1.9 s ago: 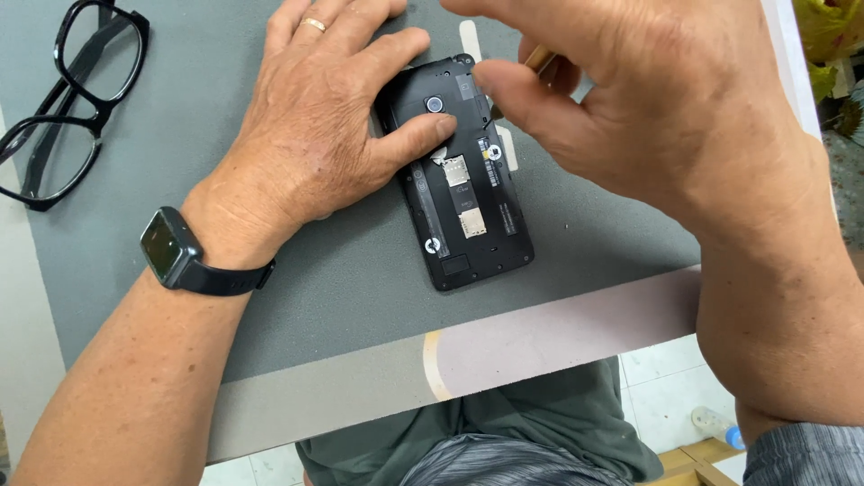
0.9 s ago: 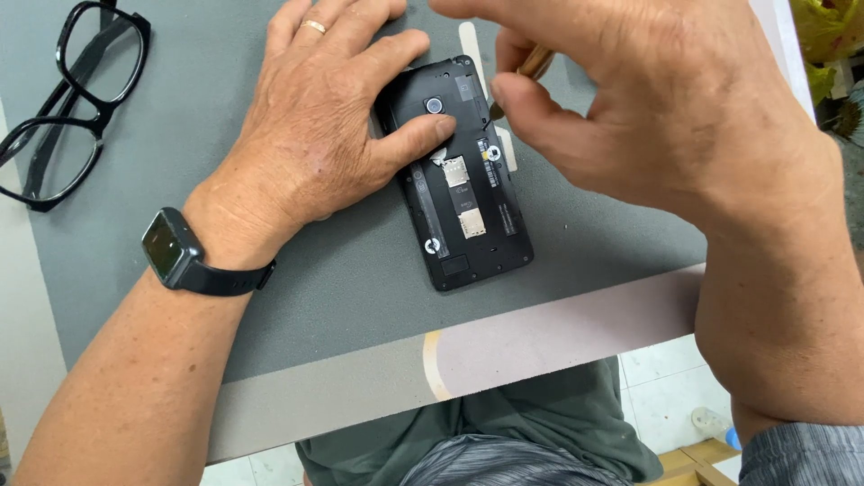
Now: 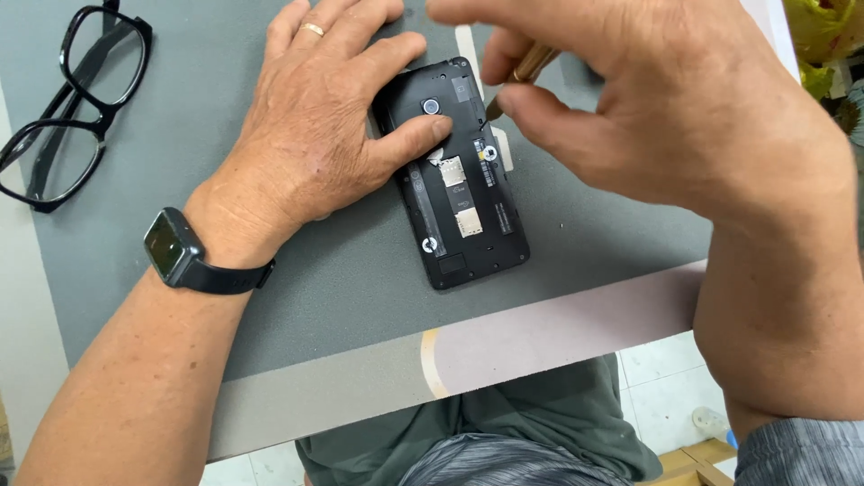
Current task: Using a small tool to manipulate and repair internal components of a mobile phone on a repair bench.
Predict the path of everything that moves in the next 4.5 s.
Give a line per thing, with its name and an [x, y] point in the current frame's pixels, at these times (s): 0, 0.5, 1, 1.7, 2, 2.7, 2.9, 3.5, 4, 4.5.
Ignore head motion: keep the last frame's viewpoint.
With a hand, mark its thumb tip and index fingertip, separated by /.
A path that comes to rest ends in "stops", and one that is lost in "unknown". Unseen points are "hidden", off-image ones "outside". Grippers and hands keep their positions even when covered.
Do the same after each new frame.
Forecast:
small gold screwdriver: [532, 63] [530, 63] [536, 59] [532, 66] [540, 59] [540, 59] [534, 61] [530, 62] [625, 144] [608, 160]
right hand: [530, 70]/[447, 21] [511, 68]/[456, 34] [495, 61]/[529, 54] [543, 68]/[478, 25] [522, 70]/[514, 39] [525, 71]/[542, 69] [494, 72]/[474, 7] [511, 57]/[474, 14] [583, 106]/[570, 77] [566, 125]/[545, 111]

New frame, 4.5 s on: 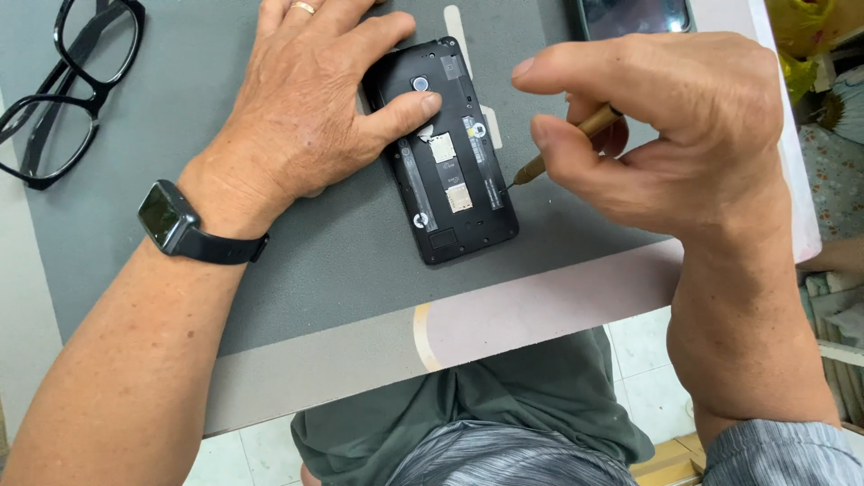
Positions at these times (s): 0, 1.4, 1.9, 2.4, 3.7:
small gold screwdriver: [590, 127] [540, 86] [540, 88] [533, 103] [523, 139]
left hand: [432, 99]/[404, 43] outside/[294, 0] unknown
right hand: [550, 94]/[529, 79] [517, 98]/[500, 76] [514, 102]/[497, 96] [523, 108]/[508, 109] [511, 138]/[445, 118]

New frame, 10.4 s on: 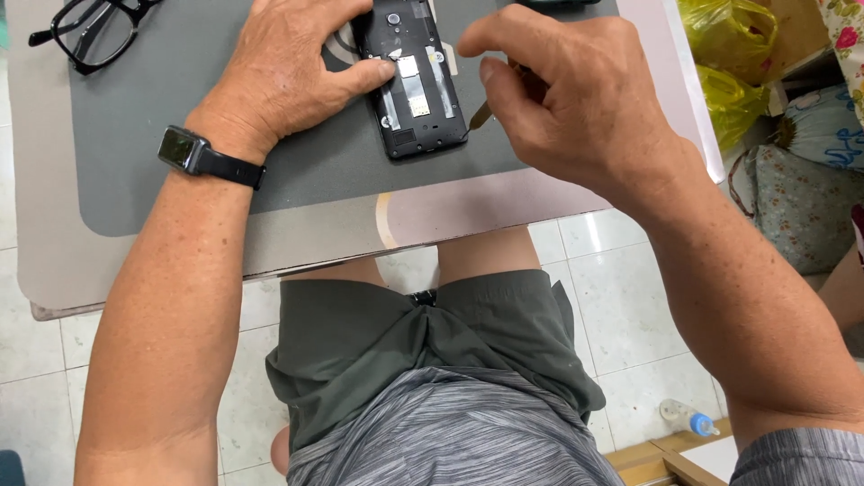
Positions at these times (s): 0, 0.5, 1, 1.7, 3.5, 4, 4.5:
small gold screwdriver: [513, 74] [508, 78] [507, 86] [500, 77] [489, 72] [479, 76] [490, 72]
right hand: [497, 62]/[470, 57] [498, 58]/[463, 62] [498, 65]/[462, 74] [502, 74]/[454, 59] [469, 68]/[440, 36] [491, 75]/[421, 36] [476, 78]/[426, 33]

